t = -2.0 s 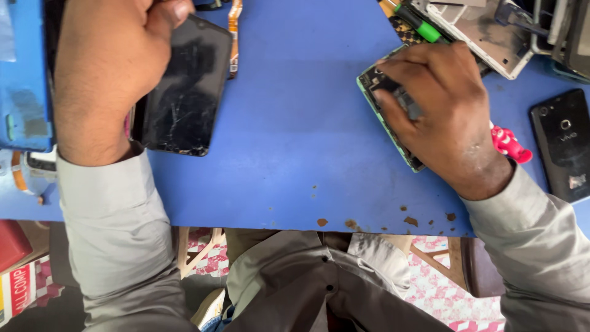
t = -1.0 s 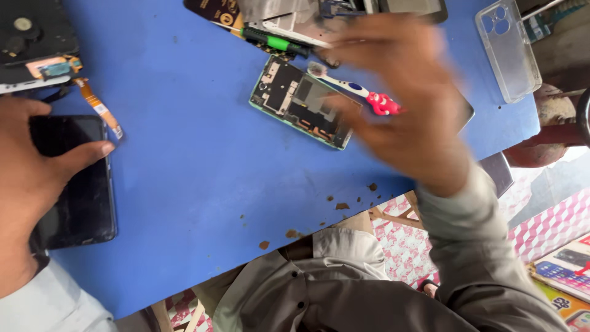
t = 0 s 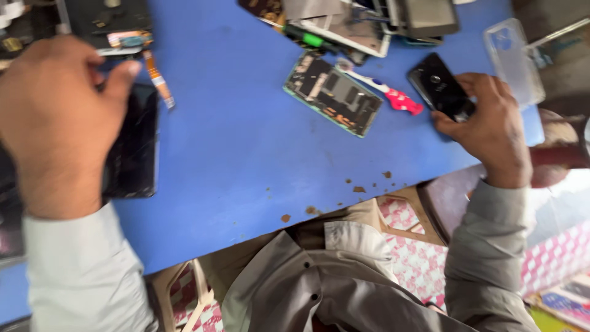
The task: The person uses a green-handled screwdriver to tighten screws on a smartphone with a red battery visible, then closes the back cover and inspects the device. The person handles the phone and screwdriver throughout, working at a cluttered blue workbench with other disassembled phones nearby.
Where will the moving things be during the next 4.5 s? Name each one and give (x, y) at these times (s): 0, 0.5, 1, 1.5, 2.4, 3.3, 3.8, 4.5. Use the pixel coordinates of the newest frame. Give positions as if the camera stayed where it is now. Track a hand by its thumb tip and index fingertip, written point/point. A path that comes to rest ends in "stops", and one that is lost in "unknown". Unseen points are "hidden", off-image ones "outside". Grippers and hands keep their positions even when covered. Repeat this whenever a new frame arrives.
black Vivo smartphone: (442, 89) (495, 71) (443, 48) (233, 63) (201, 18) (214, 24) (215, 28) (219, 37)
left hand: (129, 75)/(92, 74) (187, 79)/(163, 84) (213, 67)/(196, 71) (239, 85)/(197, 20) (220, 32)/outside (243, 39)/outside (225, 34)/outside (237, 49)/(160, 6)
right hand: (437, 116)/(462, 85) (522, 81)/(499, 70) (505, 61)/(434, 48) (251, 106)/(249, 45) (281, 84)/(251, 31) (279, 83)/(265, 50) (275, 77)/(262, 36) (274, 86)/(263, 40)

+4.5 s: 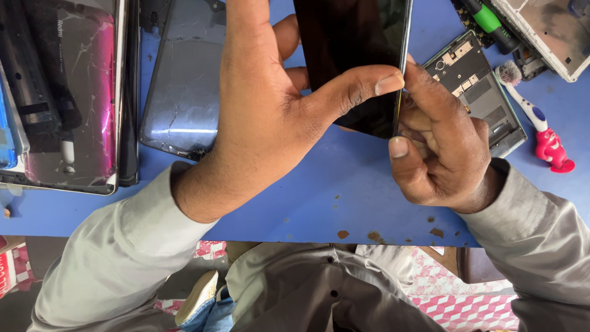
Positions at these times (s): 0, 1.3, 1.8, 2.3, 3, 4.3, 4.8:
black Vivo smartphone: (355, 39) (361, 36) (365, 32) (372, 24) (379, 10) (407, 3) (408, 20)
left hand: (381, 83)/outside (388, 105)/outside (402, 104)/outside (395, 126)/outside (401, 123)/outside (356, 100)/outside (350, 88)/outside
right hand: (395, 131)/(414, 59) (388, 138)/(416, 73) (387, 141)/(423, 74) (372, 146)/(428, 91) (374, 136)/(428, 87) (418, 83)/(431, 24) (419, 83)/(403, 31)

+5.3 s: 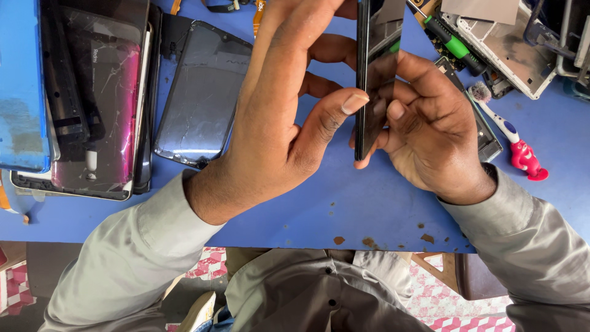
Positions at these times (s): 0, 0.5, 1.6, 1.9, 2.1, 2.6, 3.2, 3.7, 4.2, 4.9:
black Vivo smartphone: (380, 51) (369, 54) (375, 55) (372, 57) (369, 56) (372, 58) (346, 61) (344, 59) (343, 61) (342, 64)
left hand: (348, 103)/(328, 2) (345, 95)/(314, 6) (327, 60)/outside (327, 60)/outside (325, 63)/outside (370, 104)/(336, 21) (372, 118)/(321, 30) (370, 116)/(322, 27) (371, 119)/(329, 21) (365, 107)/(330, 41)
right hand: (398, 102)/(389, 55) (411, 109)/(388, 61) (469, 138)/(413, 44) (452, 131)/(409, 46) (443, 130)/(406, 44) (445, 135)/(413, 44) (411, 133)/(400, 57) (407, 129)/(400, 57) (401, 130)/(395, 62) (402, 126)/(407, 49)

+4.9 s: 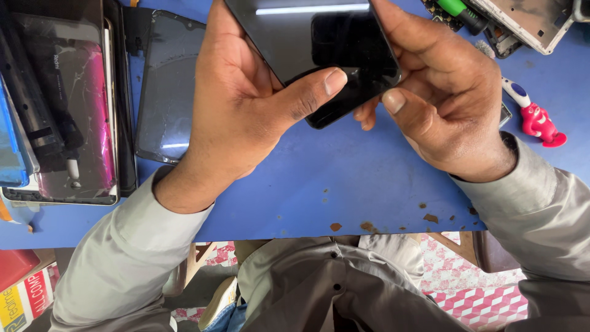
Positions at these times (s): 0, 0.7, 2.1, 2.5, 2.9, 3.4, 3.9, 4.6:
black Vivo smartphone: (306, 30) (306, 37) (299, 15) (292, 23) (264, 39) (262, 48) stops
left hand: (334, 76)/(288, 3) (339, 77)/(286, 20) (321, 61)/(285, 18) (338, 65)/(307, 13) (331, 86)/outside (277, 78)/outside (276, 73)/outside (275, 76)/outside
right hand: (384, 94)/(382, 3) (359, 107)/(378, 9) (359, 107)/outside (362, 107)/(399, 12) (366, 99)/(373, 46) (372, 82)/(370, 65) (370, 83)/(372, 82) (365, 97)/(370, 90)

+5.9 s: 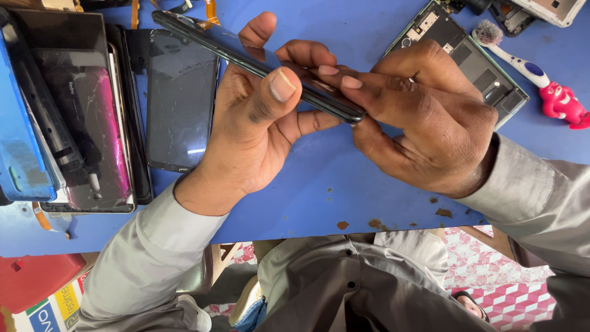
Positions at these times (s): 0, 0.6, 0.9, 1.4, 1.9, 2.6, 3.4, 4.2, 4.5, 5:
black Vivo smartphone: (258, 63) (264, 66) (267, 70) (265, 65) (265, 52) (265, 40) (271, 40) (256, 45) stops
left hand: (281, 81)/(276, 23) (304, 91)/(279, 25) (310, 97)/(279, 29) (311, 94)/(277, 27) (324, 75)/(247, 30) (322, 84)/(230, 7) (329, 97)/outside (333, 110)/(177, 27) (332, 106)/(165, 29) (335, 107)/(178, 21)
right hand: (363, 102)/(350, 76) (342, 117)/(359, 91) (347, 110)/(363, 95) (352, 127)/(364, 88) (355, 100)/(343, 79) (348, 103)/(345, 65) (354, 101)/(347, 64) (360, 106)/(357, 76) (356, 106)/(353, 76) (355, 105)/(356, 79)

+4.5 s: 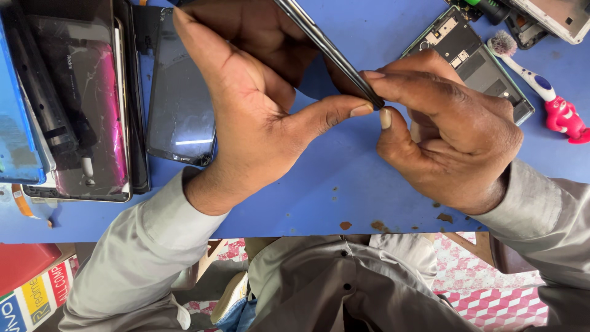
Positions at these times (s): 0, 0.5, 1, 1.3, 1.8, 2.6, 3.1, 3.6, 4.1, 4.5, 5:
black Vivo smartphone: (281, 30) (284, 31) outside outside outside outside (274, 5) (278, 13) (278, 13) outside outside
left hand: (353, 102)/(183, 5) (357, 103)/outside (366, 89)/outside (363, 91)/outside (365, 86)/outside (366, 87)/outside (367, 96)/outside (366, 106)/(282, 16) (367, 104)/(278, 2) (377, 73)/outside (385, 70)/outside
right hand: (379, 103)/(382, 71) (378, 103)/(386, 75) (379, 89)/(382, 50) (381, 94)/(370, 44) (381, 96)/(371, 46) (376, 106)/(374, 53) (379, 102)/(376, 59) (388, 106)/(380, 69) (385, 102)/(378, 64) (367, 94)/(389, 53) (376, 80)/(386, 86)

